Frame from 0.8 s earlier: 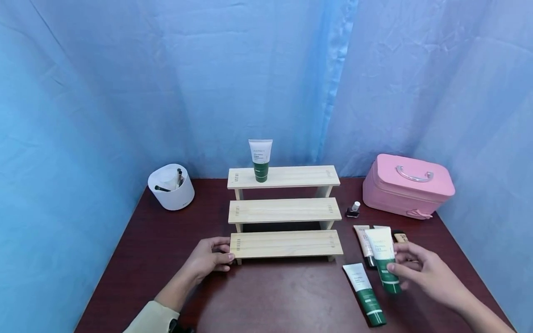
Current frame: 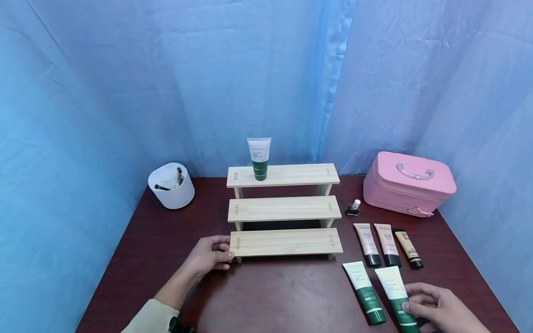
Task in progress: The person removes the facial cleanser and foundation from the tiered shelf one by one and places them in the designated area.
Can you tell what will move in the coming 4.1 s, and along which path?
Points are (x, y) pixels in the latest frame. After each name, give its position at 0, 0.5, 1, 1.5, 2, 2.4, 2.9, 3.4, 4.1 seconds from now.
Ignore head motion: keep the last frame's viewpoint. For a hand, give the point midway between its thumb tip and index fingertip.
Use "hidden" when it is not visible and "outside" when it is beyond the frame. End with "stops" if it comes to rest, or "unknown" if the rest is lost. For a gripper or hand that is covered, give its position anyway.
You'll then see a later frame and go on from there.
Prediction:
right hand: (405, 295) (403, 296) (402, 298) (404, 296) (386, 233) (328, 181) (281, 168) (268, 163) (265, 163)

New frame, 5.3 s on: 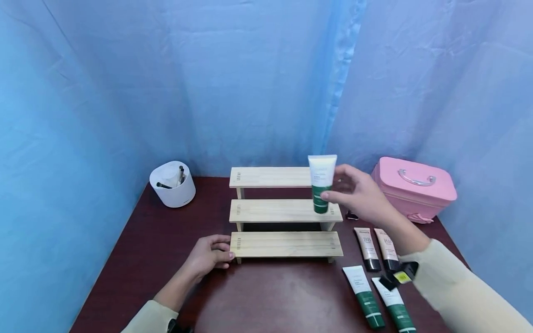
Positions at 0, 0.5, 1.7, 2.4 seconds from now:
green and white facial cleanser tube: (321, 183) (382, 234) hidden (421, 308)
right hand: (327, 187) (389, 234) unknown

